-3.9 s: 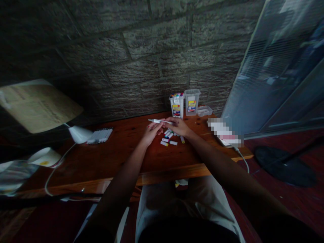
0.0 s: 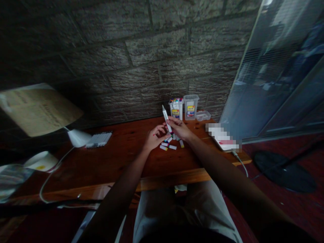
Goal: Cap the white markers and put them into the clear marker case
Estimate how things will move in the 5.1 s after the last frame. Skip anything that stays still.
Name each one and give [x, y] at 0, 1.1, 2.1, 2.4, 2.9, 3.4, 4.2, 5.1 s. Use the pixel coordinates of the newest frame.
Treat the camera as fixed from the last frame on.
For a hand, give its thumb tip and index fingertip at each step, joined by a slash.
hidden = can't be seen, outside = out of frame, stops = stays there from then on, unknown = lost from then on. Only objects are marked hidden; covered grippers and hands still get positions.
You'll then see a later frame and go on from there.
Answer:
uncapped white marker: [167, 119] [164, 124] [161, 128] [159, 126] [158, 125] [160, 125] [161, 126] [166, 123]
left hand: [169, 136]/[166, 127] [170, 139]/[166, 121] [172, 140]/[163, 121] [170, 137]/[162, 120] [169, 135]/[162, 123] [170, 138]/[164, 126] [171, 140]/[167, 127] [163, 130]/[166, 129]
right hand: [167, 122]/[166, 120] [164, 129]/[162, 126] [162, 134]/[160, 130] [162, 132]/[161, 130] [166, 121]/[166, 127] [166, 122]/[165, 125] [166, 121]/[166, 122] [166, 123]/[167, 124]

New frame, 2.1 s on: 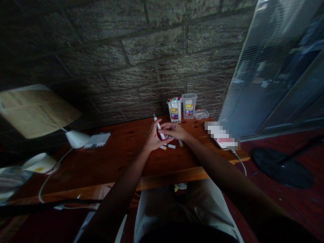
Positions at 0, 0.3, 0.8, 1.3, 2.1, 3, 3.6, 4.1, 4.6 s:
uncapped white marker: [159, 128] [157, 126] [157, 125] [159, 125] [160, 125] [165, 122] stops
left hand: [171, 140]/[162, 120] [169, 137]/[160, 120] [168, 135]/[161, 122] [169, 137]/[163, 126] [170, 139]/[166, 127] [162, 129]/[165, 129] stops
right hand: [161, 133]/[159, 129] [160, 131]/[159, 130] [165, 120]/[165, 127] [164, 121]/[164, 124] [165, 120]/[165, 121] [165, 122]/[166, 123] [166, 119]/[169, 123] [166, 119]/[168, 125] [166, 119]/[168, 126]

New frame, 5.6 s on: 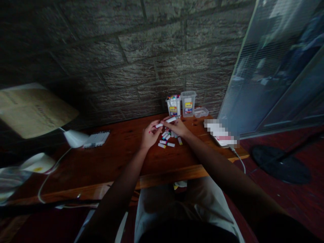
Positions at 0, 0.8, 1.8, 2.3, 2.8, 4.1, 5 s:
uncapped white marker: [167, 122] [167, 123] [172, 120] [174, 122] [177, 120] [178, 120] [176, 122]
right hand: [161, 122]/[162, 122] [161, 126]/[161, 123] [164, 121]/[163, 121] [162, 123]/[160, 124] [169, 112]/[164, 121] [172, 111]/[164, 122] [167, 114]/[163, 124]

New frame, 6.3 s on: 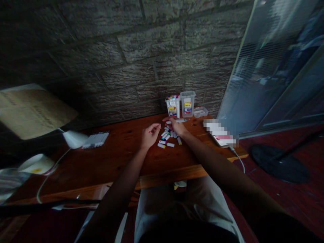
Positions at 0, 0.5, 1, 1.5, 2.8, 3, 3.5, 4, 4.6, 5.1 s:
uncapped white marker: [177, 121] [177, 121] [178, 121] [180, 119] [169, 114] [169, 115] [168, 118] [169, 117] [166, 120] [167, 120]
right hand: [168, 117]/[164, 121] [169, 118]/[166, 123] [169, 118]/[166, 123] [171, 117]/[171, 122] [168, 115]/[165, 116] [169, 115]/[165, 114] [167, 115]/[164, 120] [168, 115]/[169, 124] [165, 118]/[163, 122] [164, 118]/[162, 122]

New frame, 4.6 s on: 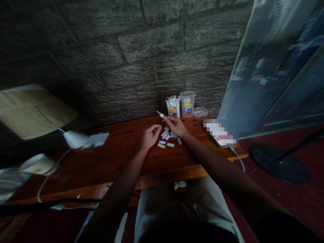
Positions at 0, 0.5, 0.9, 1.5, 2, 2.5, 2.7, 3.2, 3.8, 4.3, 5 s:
uncapped white marker: [166, 119] [167, 120] [166, 120] [167, 119] [163, 122] [156, 122] stops
left hand: [161, 127]/[162, 128] [161, 127]/[162, 128] [161, 128]/[162, 128] [161, 128]/[162, 127] [157, 122]/[159, 122] [153, 120]/[154, 121] [147, 118]/[149, 123] [152, 120]/[152, 119] [152, 120]/[152, 122] [150, 119]/[151, 121] [152, 120]/[155, 120]
right hand: [165, 118]/[163, 122] [164, 118]/[162, 122] [164, 119]/[163, 124] [165, 117]/[167, 125] [162, 123]/[162, 119] [160, 125]/[161, 122] [160, 125]/[161, 124] [161, 125]/[160, 125] [160, 127]/[160, 126] [159, 130]/[160, 127] [161, 126]/[161, 123]

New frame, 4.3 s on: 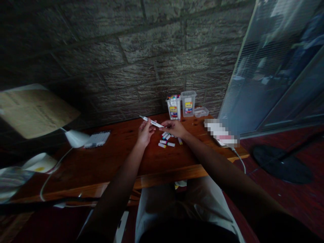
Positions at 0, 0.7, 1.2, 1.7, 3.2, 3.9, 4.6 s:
left hand: [151, 118]/[152, 121] [153, 120]/[155, 120] [157, 116]/[158, 118] [154, 119]/[156, 125] [158, 120]/[158, 120] [157, 119]/[157, 120] [159, 122]/[159, 120]
right hand: [160, 129]/[160, 127] [161, 126]/[161, 122] [163, 124]/[162, 120] [161, 127]/[160, 124] [161, 125]/[162, 124] [162, 123]/[163, 127] [162, 124]/[162, 123]

